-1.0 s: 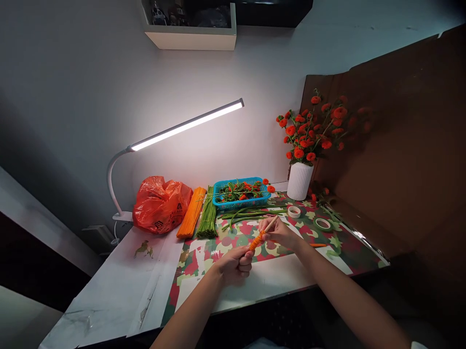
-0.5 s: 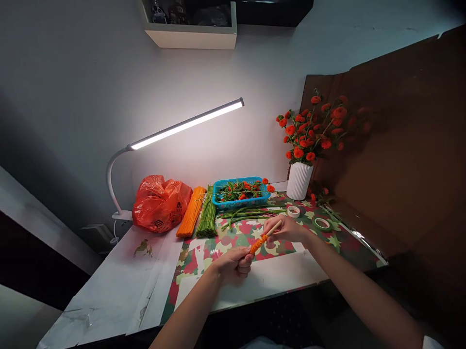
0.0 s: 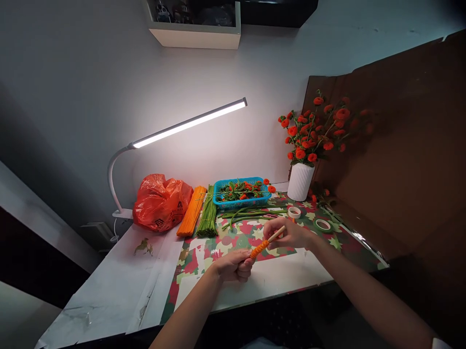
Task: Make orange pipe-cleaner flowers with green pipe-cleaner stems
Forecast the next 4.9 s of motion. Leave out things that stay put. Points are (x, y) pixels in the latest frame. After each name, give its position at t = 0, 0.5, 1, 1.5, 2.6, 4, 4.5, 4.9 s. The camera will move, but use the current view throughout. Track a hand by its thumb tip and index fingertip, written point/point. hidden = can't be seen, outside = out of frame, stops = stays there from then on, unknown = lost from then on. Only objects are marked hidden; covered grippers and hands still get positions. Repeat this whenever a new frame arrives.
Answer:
orange pipe cleaner: (259, 248) (259, 246) (258, 245) (258, 246) (258, 245) (263, 256) (256, 232) (253, 228)
thin wooden stick: (265, 243) (264, 240) (263, 241) (264, 240) (263, 240) (271, 254) (255, 233) (253, 228)
left hand: (252, 253)/(243, 264) (252, 251)/(243, 262) (253, 252)/(243, 261) (252, 252)/(244, 261) (253, 250)/(245, 259) (252, 259)/(244, 271) (249, 237)/(245, 249) (244, 234)/(242, 246)
right hand: (268, 250)/(267, 242) (267, 245)/(266, 240) (267, 245)/(268, 234) (266, 245)/(270, 236) (267, 243)/(268, 236) (275, 249)/(277, 248) (263, 223)/(265, 227) (263, 223)/(263, 228)

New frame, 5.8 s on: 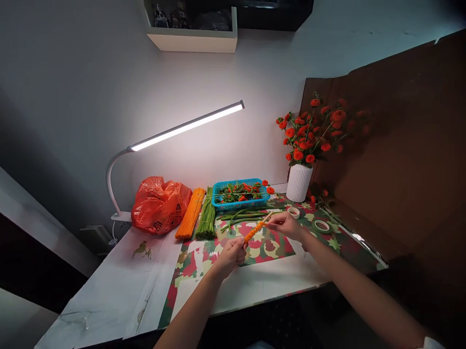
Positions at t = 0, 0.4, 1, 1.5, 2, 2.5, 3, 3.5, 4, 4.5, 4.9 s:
orange pipe cleaner: (254, 231) (262, 243) (251, 229) (249, 229) (247, 235) (253, 239) (251, 247) (251, 241) (262, 256) (255, 244) (257, 240)
thin wooden stick: (254, 231) (264, 242) (251, 229) (249, 230) (249, 232) (254, 233) (253, 245) (253, 239) (262, 256) (256, 243) (257, 241)
left hand: (245, 237)/(243, 249) (254, 246)/(249, 261) (243, 235)/(241, 247) (243, 238)/(241, 250) (244, 238)/(241, 250) (252, 246)/(256, 252) (249, 246)/(243, 262) (252, 241)/(241, 254) (259, 258)/(245, 267) (253, 245)/(242, 258) (254, 246)/(243, 257)
right hand: (266, 225)/(267, 230) (273, 232)/(274, 231) (261, 219)/(263, 222) (258, 214)/(256, 217) (249, 229)/(250, 232) (253, 234)/(253, 236) (255, 243)/(255, 247) (255, 244)/(258, 250) (264, 249)/(270, 247) (261, 244)/(267, 256) (263, 243)/(274, 252)

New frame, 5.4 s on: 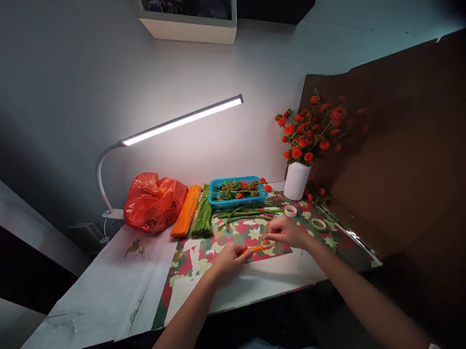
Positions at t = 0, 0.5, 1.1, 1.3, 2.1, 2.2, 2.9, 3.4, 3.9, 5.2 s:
orange pipe cleaner: (256, 249) (252, 237) (254, 242) (254, 242) (257, 248) (254, 245) (248, 228) (248, 232) (253, 238) (241, 227)
thin wooden stick: (256, 249) (251, 238) (252, 243) (252, 243) (255, 249) (253, 246) (246, 231) (246, 233) (253, 238) (240, 229)
left hand: (253, 250)/(241, 261) (247, 240)/(235, 252) (249, 245)/(237, 256) (249, 245)/(237, 256) (249, 250)/(236, 258) (249, 247)/(236, 257) (242, 234)/(232, 250) (245, 234)/(237, 251) (250, 241)/(239, 255) (240, 228)/(235, 246)
right hand: (263, 236)/(276, 243) (264, 235)/(269, 249) (264, 230)/(267, 234) (263, 232)/(266, 236) (269, 242)/(268, 241) (266, 237)/(267, 238) (258, 221)/(257, 222) (252, 227)/(251, 227) (256, 241)/(256, 245) (244, 222)/(243, 224)

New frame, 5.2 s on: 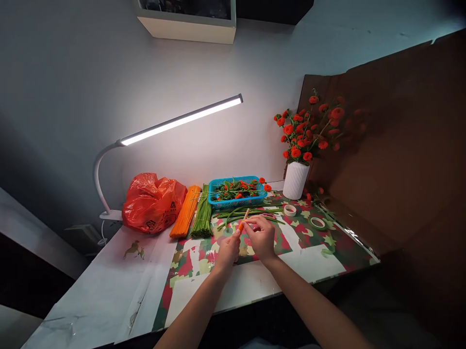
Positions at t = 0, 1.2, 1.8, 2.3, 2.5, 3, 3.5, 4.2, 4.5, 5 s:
orange pipe cleaner: (241, 227) (245, 235) (251, 230) (245, 222) (241, 223) (228, 232) (226, 235) (228, 239) (228, 238) (224, 235)
thin wooden stick: (240, 229) (245, 235) (253, 226) (246, 223) (242, 223) (231, 234) (229, 238) (230, 243) (230, 242) (227, 239)
left hand: (240, 227)/(235, 245) (244, 236)/(236, 255) (251, 245)/(250, 235) (235, 229)/(232, 226) (230, 228)/(228, 225) (214, 223)/(215, 222) (208, 220)/(213, 223) (218, 224)/(222, 223) (220, 224)/(223, 223) (212, 221)/(219, 220)
right hand: (244, 222)/(243, 223) (249, 227)/(244, 228) (258, 216)/(254, 216) (258, 217)/(257, 215) (252, 220)/(252, 219) (238, 241)/(239, 239) (237, 245)/(235, 247) (236, 255)/(232, 259) (233, 253)/(232, 256) (232, 250)/(230, 253)

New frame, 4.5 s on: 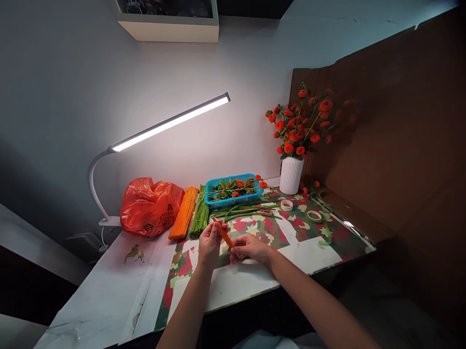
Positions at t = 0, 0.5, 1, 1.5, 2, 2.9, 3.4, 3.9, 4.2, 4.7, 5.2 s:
orange pipe cleaner: (225, 237) (221, 234) (223, 238) (225, 242) (230, 237) (229, 233) (229, 231) (227, 230) (224, 230) (231, 228) (229, 226)
thin wooden stick: (227, 240) (224, 238) (227, 244) (229, 247) (232, 244) (231, 238) (232, 237) (232, 237) (230, 235) (234, 232) (233, 230)
left hand: (216, 223)/(220, 222) (208, 221)/(215, 220) (209, 222)/(212, 219) (214, 226)/(216, 224) (229, 229)/(229, 230) (225, 224)/(227, 226) (223, 225)/(227, 219) (235, 232)/(233, 233) (235, 232)/(230, 235) (235, 233)/(239, 231) (237, 232)/(237, 238)
right hand: (230, 251)/(230, 254) (229, 248)/(228, 251) (234, 251)/(229, 262) (237, 257)/(232, 263) (230, 249)/(229, 248) (232, 245)/(231, 247) (235, 243)/(234, 248) (233, 236)/(231, 246) (230, 238)/(233, 248) (236, 231)/(236, 242) (236, 231)/(236, 241)

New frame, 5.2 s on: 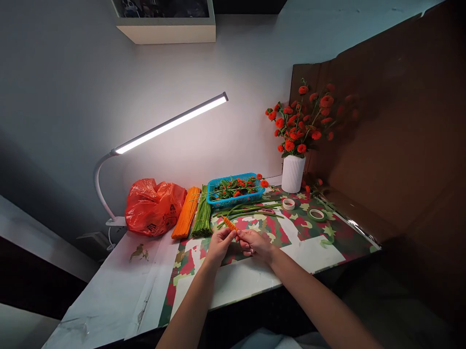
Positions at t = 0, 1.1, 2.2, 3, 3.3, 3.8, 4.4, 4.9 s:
orange pipe cleaner: (230, 225) (235, 233) (231, 227) (230, 226) (229, 225) (230, 226) (229, 231) (227, 231)
left hand: (238, 231)/(238, 237) (235, 236)/(241, 231) (235, 232)/(239, 229) (235, 231)/(239, 228) (235, 231)/(239, 230) (236, 231)/(238, 230) (219, 222)/(224, 217) (222, 224)/(223, 221)

